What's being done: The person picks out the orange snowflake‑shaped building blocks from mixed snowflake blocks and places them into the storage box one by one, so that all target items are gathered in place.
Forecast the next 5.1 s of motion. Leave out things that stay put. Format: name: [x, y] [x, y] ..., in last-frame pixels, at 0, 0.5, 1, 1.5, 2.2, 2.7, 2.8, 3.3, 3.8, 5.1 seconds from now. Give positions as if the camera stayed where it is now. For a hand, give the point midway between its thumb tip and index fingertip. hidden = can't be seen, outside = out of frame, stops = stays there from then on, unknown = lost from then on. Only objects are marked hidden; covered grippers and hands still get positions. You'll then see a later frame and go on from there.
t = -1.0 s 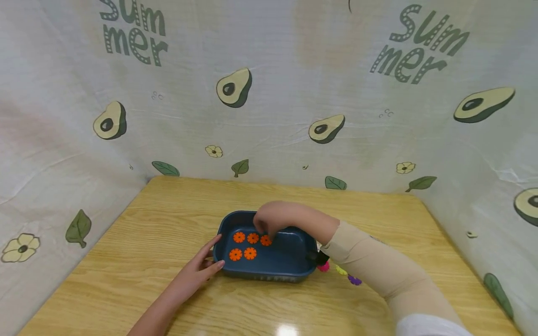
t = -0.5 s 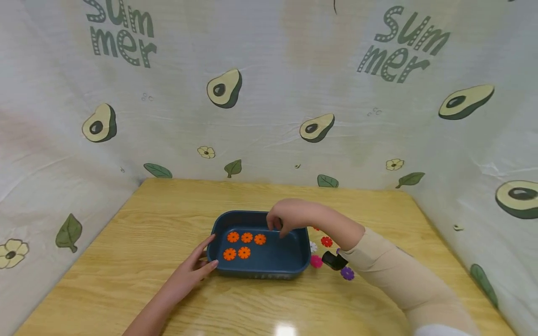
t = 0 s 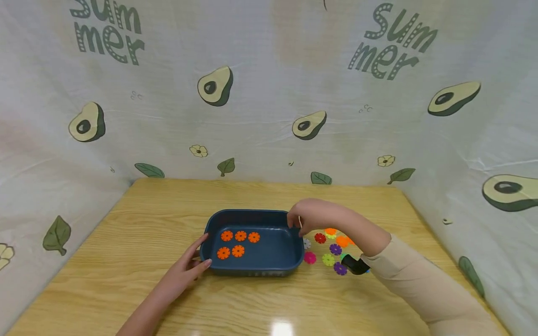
orange snowflake block: [331, 231] [331, 231] [331, 231] [330, 229] [329, 230] [328, 230] [328, 230] [327, 234] [315, 233] [273, 234]
right hand: [297, 237] [317, 238] [328, 235] [332, 235] [331, 235] [331, 236] [331, 236] [326, 244] [316, 241] [269, 240]

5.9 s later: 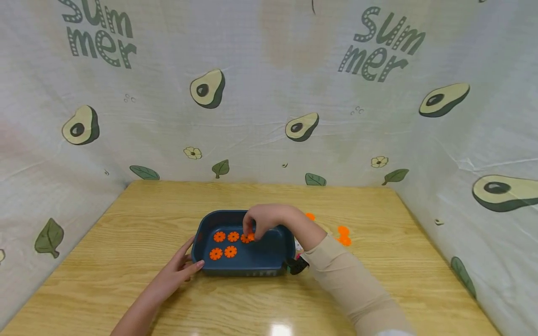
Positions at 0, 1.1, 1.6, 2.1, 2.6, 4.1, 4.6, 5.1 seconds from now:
orange snowflake block: [250, 237] [244, 243] [244, 246] [245, 250] [244, 255] [248, 257] stops
right hand: [251, 241] [245, 248] [244, 251] [245, 255] [245, 258] [266, 250] [288, 248] [316, 243]

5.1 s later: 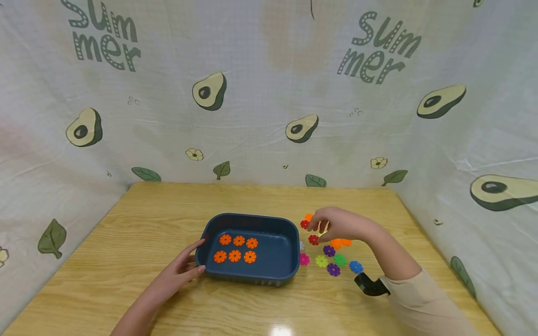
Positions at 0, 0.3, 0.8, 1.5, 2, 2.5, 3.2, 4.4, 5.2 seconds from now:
orange snowflake block: [335, 244] [335, 244] [335, 244] [334, 242] [335, 242] [335, 242] [337, 242] [317, 238] [284, 233]
right hand: [316, 242] [331, 244] [339, 247] [340, 247] [338, 246] [339, 247] [340, 245] [320, 237] [285, 233]

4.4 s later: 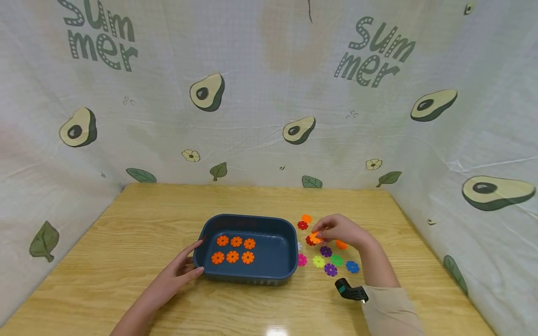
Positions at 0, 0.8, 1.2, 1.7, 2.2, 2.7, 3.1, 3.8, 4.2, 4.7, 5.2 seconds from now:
orange snowflake block: [315, 238] [283, 233] [273, 235] [267, 234] [261, 235] [263, 236] [262, 240] [263, 242] [262, 241] [261, 245] [261, 245]
right hand: [318, 237] [284, 233] [275, 233] [268, 233] [262, 232] [263, 235] [263, 238] stops

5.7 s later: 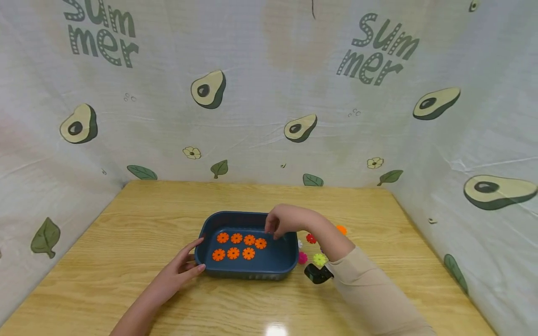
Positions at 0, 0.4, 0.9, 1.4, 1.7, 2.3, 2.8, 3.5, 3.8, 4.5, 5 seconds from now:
orange snowflake block: [308, 217] [308, 217] [308, 217] [308, 217] [308, 217] [308, 216] [307, 216] [309, 219] [310, 222] [305, 220] [298, 224]
right hand: [271, 240] [279, 241] [297, 234] [310, 224] [310, 222] [307, 222] [308, 220] [310, 224] [312, 228] [308, 226] [300, 230]

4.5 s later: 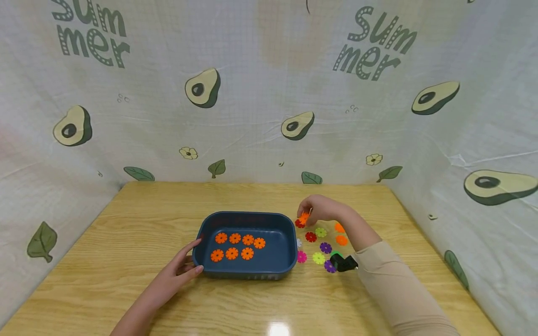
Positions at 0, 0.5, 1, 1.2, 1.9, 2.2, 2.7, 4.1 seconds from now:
orange snowflake block: [303, 218] [296, 223] [281, 227] [276, 229] [265, 242] [264, 247] [262, 250] [260, 250]
right hand: [306, 225] [298, 229] [280, 231] [276, 232] [264, 242] [262, 247] stops

